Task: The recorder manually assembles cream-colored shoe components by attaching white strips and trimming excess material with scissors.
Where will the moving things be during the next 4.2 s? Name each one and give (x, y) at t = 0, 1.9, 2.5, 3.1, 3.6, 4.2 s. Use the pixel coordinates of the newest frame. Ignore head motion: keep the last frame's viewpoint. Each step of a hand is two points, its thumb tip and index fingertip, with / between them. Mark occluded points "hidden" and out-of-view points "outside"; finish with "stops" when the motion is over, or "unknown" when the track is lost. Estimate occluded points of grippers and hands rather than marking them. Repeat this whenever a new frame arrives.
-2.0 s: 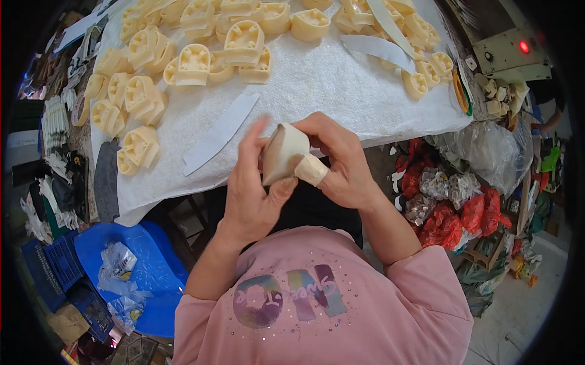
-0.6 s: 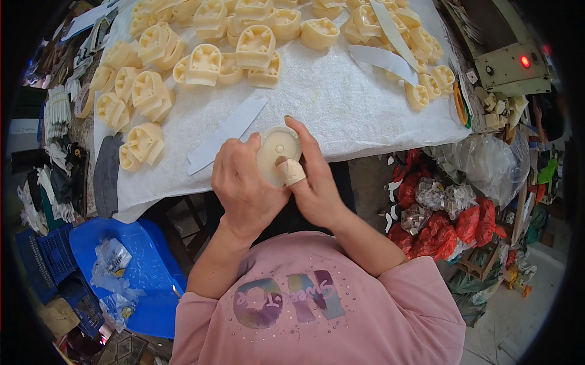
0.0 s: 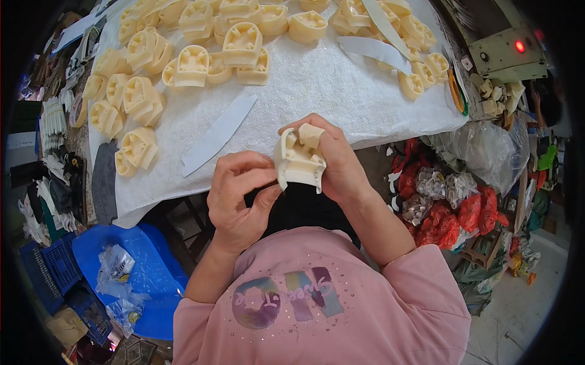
cream shoe heel wrapped in white: (300, 162) (250, 182) (149, 250) hidden hidden hidden
stack of curved white strips: (220, 133) (220, 133) (220, 133) (224, 144) (228, 129) (239, 129)
left hand: (282, 182)/(270, 168) (239, 195)/(237, 191) (148, 256)/(145, 254) (171, 204)/(171, 194) (234, 144)/(242, 146) (246, 146)/(249, 147)
right hand: (308, 133)/(287, 131) (286, 167)/(269, 148) (250, 141)/(234, 126) (252, 141)/(247, 140) (273, 144)/(252, 133) (278, 152)/(256, 142)

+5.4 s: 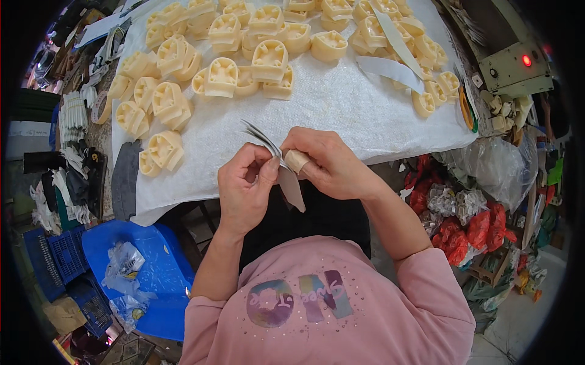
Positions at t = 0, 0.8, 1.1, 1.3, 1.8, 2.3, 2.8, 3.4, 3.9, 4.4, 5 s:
stack of curved white strips: (277, 155) (244, 140) stops
curved white strip: hidden (278, 132) (247, 130) (249, 116) (310, 110) (337, 120) (275, 116) (237, 158) (238, 159) (245, 150) (273, 155)
cream plastic shoe heel: (270, 57) (270, 57) (270, 57) (274, 54) (321, 66) (343, 57) (376, 99) (281, 171) (282, 165) (281, 151) (294, 147)
cream plastic shoe heel: (267, 74) (267, 74) (267, 74) (267, 74) (318, 83) stops
left hand: (277, 159)/(274, 163) (258, 169)/(261, 150) (226, 129)/(249, 112) (220, 117)/(252, 102) (311, 105)/(317, 99) (333, 120)/(334, 104) (251, 111)/(278, 105) (228, 159)/(264, 134) (232, 159)/(262, 135) (235, 161)/(247, 147) (273, 162)/(273, 141)
right hand: (294, 162)/(288, 155) (317, 142)/(309, 124) (291, 102)/(281, 69) (305, 79)/(281, 53) (340, 99)/(324, 70) (358, 69)/(357, 50) (386, 106)/(394, 75) (299, 166)/(290, 159) (296, 167)/(286, 150) (305, 164)/(286, 147) (318, 165)/(293, 149)

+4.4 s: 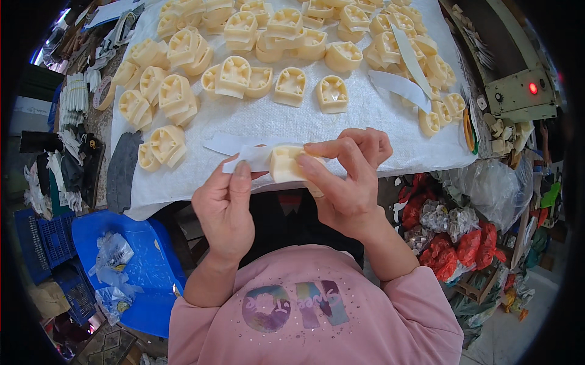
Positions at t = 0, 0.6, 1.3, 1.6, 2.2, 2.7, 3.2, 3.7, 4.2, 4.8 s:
curved white strip: (253, 159) (279, 166) (281, 170) (288, 176) hidden hidden hidden hidden hidden (324, 172)
cream plastic shoe heel: (291, 164) (304, 160) (307, 162) (300, 163) (305, 191) (275, 162) (315, 186) (320, 176) (326, 191) (315, 174)
left hand: (242, 169)/(253, 156) (279, 174)/(281, 152) (276, 177)/(279, 158) (275, 174)/(279, 155) (305, 187)/(289, 182) (265, 181)/(268, 178) (297, 204)/(306, 201) (309, 194)/(312, 189) (311, 198)/(310, 198) (307, 175)/(298, 168)
right hand: (312, 178)/(297, 161) (323, 180)/(301, 162) (310, 184)/(303, 170) (317, 179)/(303, 163) (318, 198)/(300, 183) (312, 209)/(314, 174) (356, 174)/(337, 170) (352, 177)/(319, 168) (331, 191)/(314, 163) (333, 174)/(335, 153)

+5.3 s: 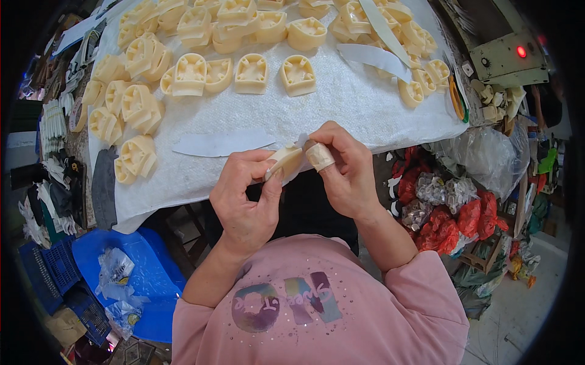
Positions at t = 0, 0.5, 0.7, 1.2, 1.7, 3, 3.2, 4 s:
curved white strip: (302, 144) (304, 169) (296, 193) (302, 200) hidden hidden hidden (291, 159)
cream plastic shoe heel: (286, 162) (287, 169) (290, 173) (296, 178) (293, 176) (268, 174) (267, 177) (283, 167)
left hand: (279, 171)/(271, 167) (278, 171)/(269, 163) (283, 172)/(276, 164) (292, 178)/(283, 168) (292, 206)/(289, 185) (239, 156)/(255, 130) (240, 164)/(256, 138) (309, 205)/(259, 131)
right hand: (310, 153)/(308, 142) (312, 154)/(298, 141) (313, 162)/(297, 150) (299, 160)/(309, 161) (303, 190)/(298, 115) (280, 184)/(263, 145) (283, 181)/(262, 148) (286, 183)/(281, 145)

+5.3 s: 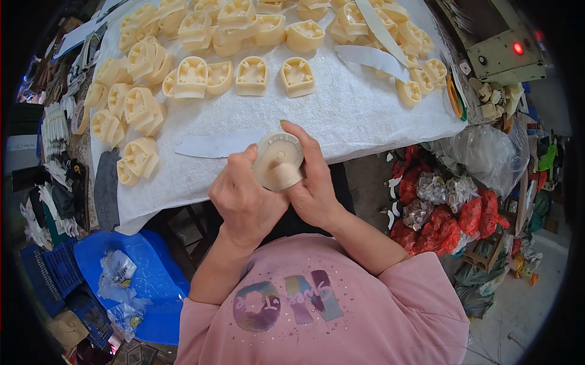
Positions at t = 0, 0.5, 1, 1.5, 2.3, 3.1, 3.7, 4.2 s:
stack of curved white strips: (218, 145) (218, 145) (218, 145) (218, 145) (205, 148) (215, 155) (239, 153) (244, 148)
cream plastic shoe heel: (278, 162) (247, 164) (268, 169) (194, 190) hidden (150, 259) stops
left hand: (286, 162)/(254, 151) (212, 159)/(240, 118) (229, 162)/(282, 149) (161, 191)/(193, 165) (125, 245)/(117, 238) (226, 161)/(237, 161) (242, 160)/(244, 153) (248, 156)/(250, 155)
right hand: (279, 166)/(283, 123) (363, 139)/(292, 123) (279, 184)/(266, 139) (285, 143)/(277, 121) (249, 148)/(242, 145) (261, 163)/(248, 150) (275, 164)/(248, 146) (268, 163)/(252, 151)

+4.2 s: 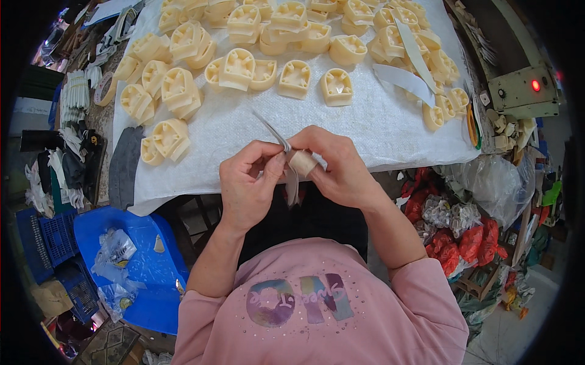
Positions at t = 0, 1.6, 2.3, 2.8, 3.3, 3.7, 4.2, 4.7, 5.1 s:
stack of curved white strips: (284, 146) (237, 145) stops
cream plastic shoe heel: (336, 87) (351, 82) (374, 107) (313, 180) (306, 174) (306, 161) (309, 155) stops
curved white strip: hidden (314, 134) (281, 140) (263, 156) (255, 163) (264, 154) (280, 155) (293, 158) (291, 163)
left hand: (286, 154)/(286, 154) (293, 129)/(319, 122) (267, 142)/(288, 128) (263, 161)/(292, 137) (260, 163)/(285, 138) (258, 159)/(279, 136) (278, 159)/(287, 144) (289, 169)/(289, 150) (271, 157)/(281, 137)
right hand: (302, 164)/(289, 150) (368, 99)/(356, 76) (383, 114)/(392, 87) (330, 170)/(330, 163) (319, 171)/(325, 155) (317, 169)/(323, 151) (325, 172)/(318, 161) (322, 176)/(322, 167) (325, 175)/(316, 159)

